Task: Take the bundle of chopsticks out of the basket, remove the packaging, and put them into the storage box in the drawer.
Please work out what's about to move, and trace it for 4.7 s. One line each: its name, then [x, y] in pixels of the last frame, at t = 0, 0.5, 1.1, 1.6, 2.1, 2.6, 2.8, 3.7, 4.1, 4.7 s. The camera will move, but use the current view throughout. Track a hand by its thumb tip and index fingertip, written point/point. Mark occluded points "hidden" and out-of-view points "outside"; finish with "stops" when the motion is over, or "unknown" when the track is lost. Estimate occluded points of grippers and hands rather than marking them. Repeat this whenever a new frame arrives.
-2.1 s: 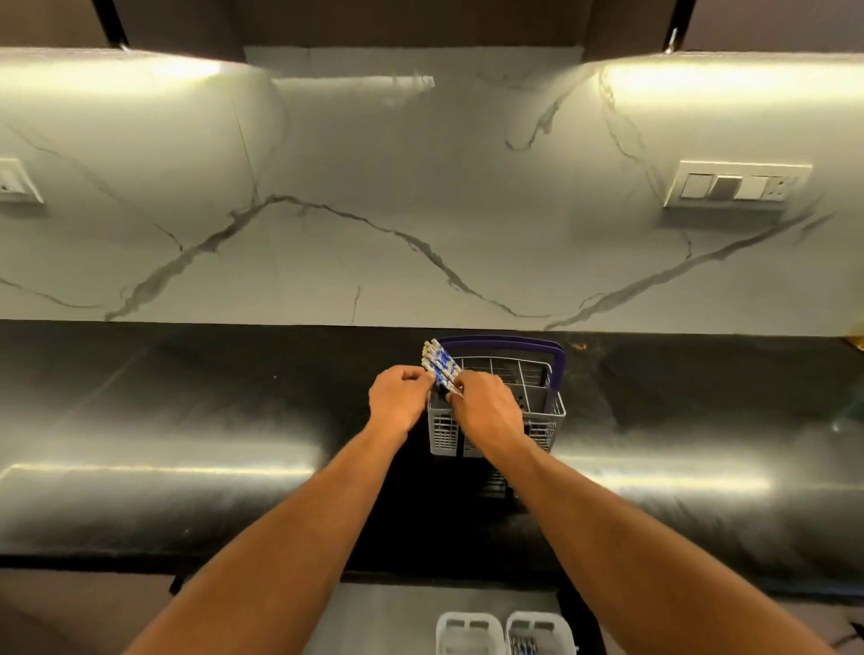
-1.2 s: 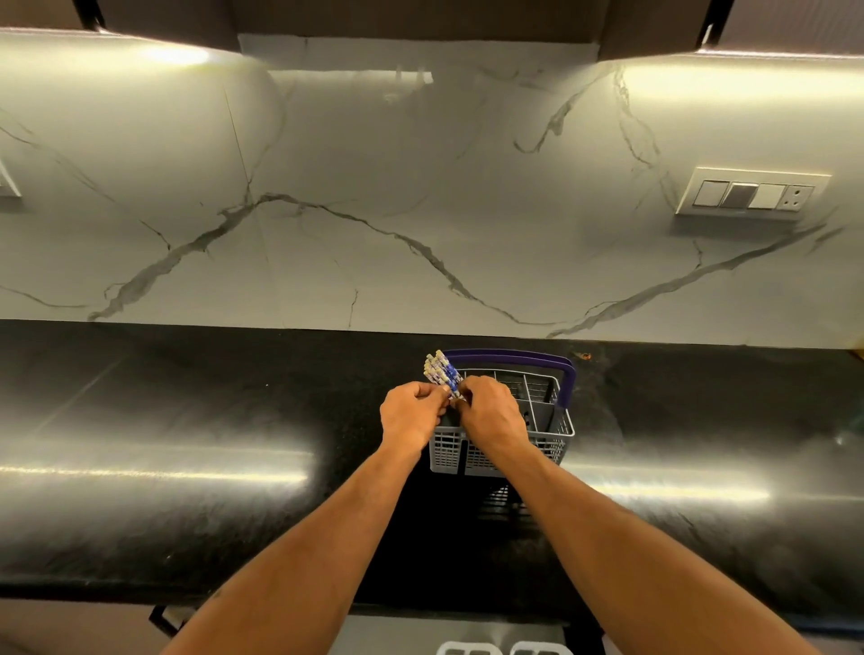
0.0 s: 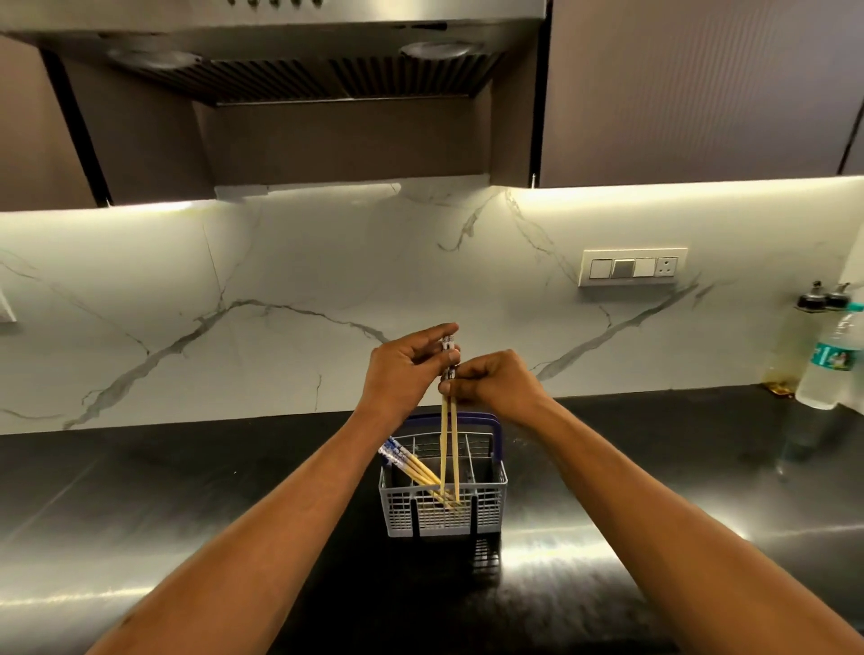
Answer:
pair of wooden chopsticks with blue-white tops: [450, 420] [479, 419] [498, 543] outside hidden hidden hidden hidden hidden hidden
left hand: [454, 354]/[453, 324] [470, 336]/[469, 311] [485, 459]/[484, 434] outside/[500, 644] outside outside outside outside outside/[370, 648] [361, 513]/[371, 505]
right hand: [445, 385]/[445, 388] [473, 398]/[472, 402] [494, 547]/[494, 550] outside outside outside outside outside outside [489, 550]/[479, 559]

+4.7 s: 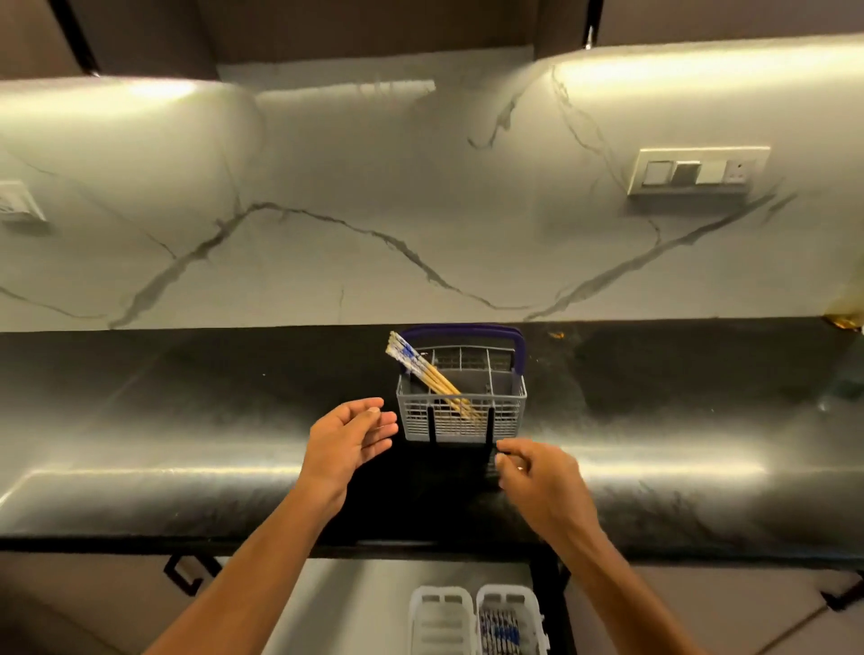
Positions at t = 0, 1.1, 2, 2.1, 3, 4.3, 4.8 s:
pair of wooden chopsticks with blue-white tops: hidden hidden [352, 255] [364, 242] [425, 509] outside outside
left hand: [371, 409]/[382, 403] [299, 407]/[309, 396] [387, 180]/[391, 123] [396, 169]/[403, 111] [426, 424]/[430, 396] [301, 605]/[309, 580] [307, 597]/[317, 576]
right hand: [498, 451]/[488, 458] [415, 358]/[413, 365] [383, 228]/[382, 234] [389, 218]/[388, 227] [433, 509]/[426, 509] outside outside

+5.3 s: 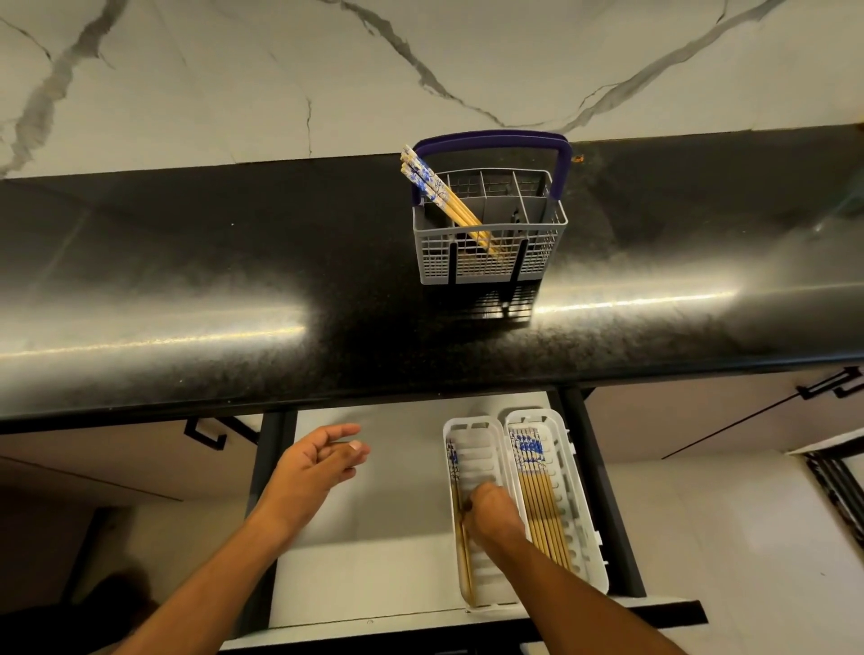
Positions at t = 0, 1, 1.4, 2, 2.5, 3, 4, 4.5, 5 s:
pair of wooden chopsticks with blue-white tops: hidden hidden hidden hidden hidden [449, 30] outside [490, 288] [477, 496]
left hand: [353, 446]/[358, 429] [359, 387]/[363, 372] [356, 226]/[365, 213] [282, 262]/[295, 251] [288, 257]/[301, 246] outside outside [472, 160]/[480, 138] [432, 384]/[430, 366]
right hand: [468, 509]/[468, 509] [471, 439]/[467, 458] [432, 204]/[437, 198] [428, 181]/[435, 190] [435, 181]/[434, 196] outside outside [485, 318]/[483, 323] [478, 503]/[483, 521]

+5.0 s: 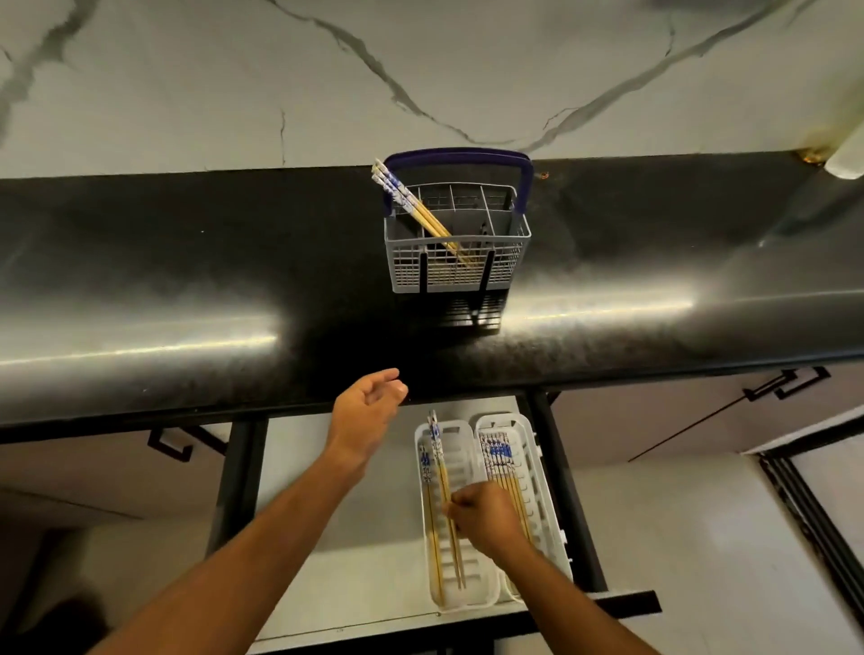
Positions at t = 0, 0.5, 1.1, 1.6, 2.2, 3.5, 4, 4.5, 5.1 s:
pair of wooden chopsticks with blue-white tops: [447, 500] [443, 525] hidden hidden hidden hidden hidden hidden hidden
pair of wooden chopsticks with blue-white tops: hidden hidden hidden hidden hidden hidden hidden [408, 160] outside
left hand: [402, 390]/[400, 373] [344, 380]/[345, 363] [334, 377]/[338, 362] [338, 376]/[344, 362] [326, 326]/[332, 316] [359, 187]/[364, 189] [356, 185]/[362, 187] [375, 121]/[373, 106] outside
right hand: [449, 507]/[453, 524] [446, 506]/[444, 507] [445, 505]/[444, 506] [446, 511]/[448, 505] [469, 396]/[466, 407] [415, 196]/[421, 212] [415, 199]/[420, 211] [407, 132]/[407, 144] outside

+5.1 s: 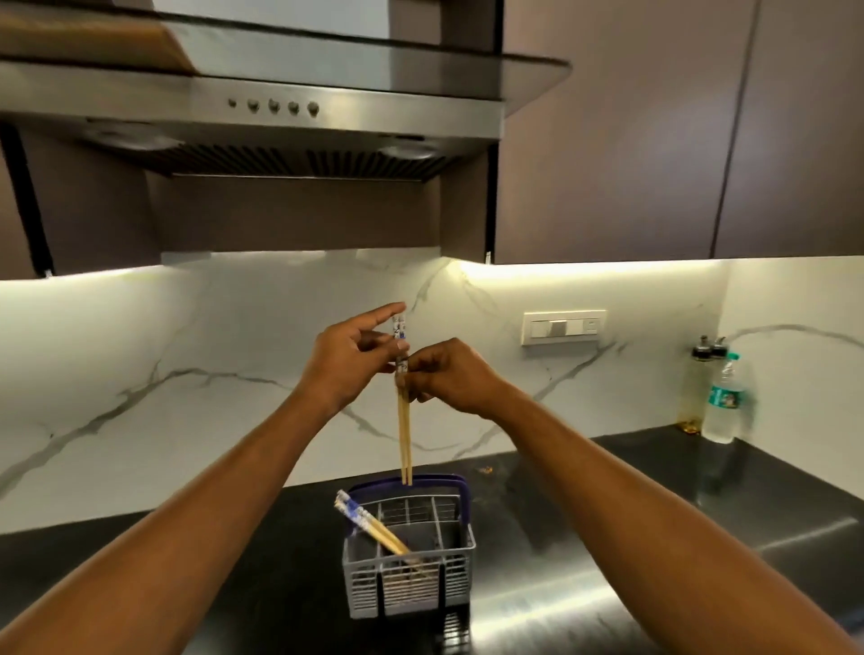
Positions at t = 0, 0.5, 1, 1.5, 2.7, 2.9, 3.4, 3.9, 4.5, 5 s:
pair of wooden chopsticks with blue-white tops: [404, 401] [485, 406] [454, 425] outside outside hidden hidden hidden hidden hidden
left hand: [406, 348]/[404, 303] [481, 346]/[478, 315] [442, 348]/[444, 317] [424, 606]/[425, 570] outside outside outside outside outside outside
right hand: [409, 380]/[405, 384] [486, 393]/[487, 399] [451, 428]/[448, 433] outside outside outside outside outside outside outside

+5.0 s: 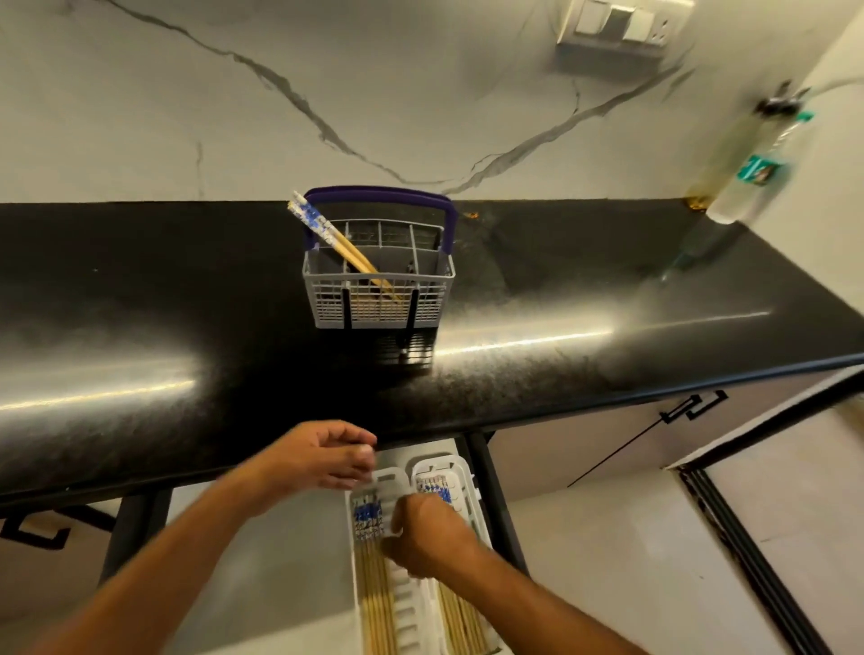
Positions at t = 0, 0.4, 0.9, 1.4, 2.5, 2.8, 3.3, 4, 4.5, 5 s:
pair of wooden chopsticks with blue-white tops: hidden hidden hidden hidden [343, 19] outside [367, 115] [398, 538] hidden hidden
left hand: [368, 448]/[373, 435] [318, 276]/[316, 272] [316, 229]/[311, 234] [307, 197]/[310, 220] outside outside outside [375, 446]/[383, 434] [316, 481]/[318, 465] [291, 491]/[297, 475]
right hand: [393, 530]/[397, 522] [413, 343]/[424, 347] [354, 251]/[357, 248] [325, 229]/[336, 230] [351, 53]/[330, 52] [363, 31]/[340, 32] [366, 142]/[355, 151] [395, 536]/[392, 543] [398, 556]/[401, 548] [395, 559]/[397, 549]

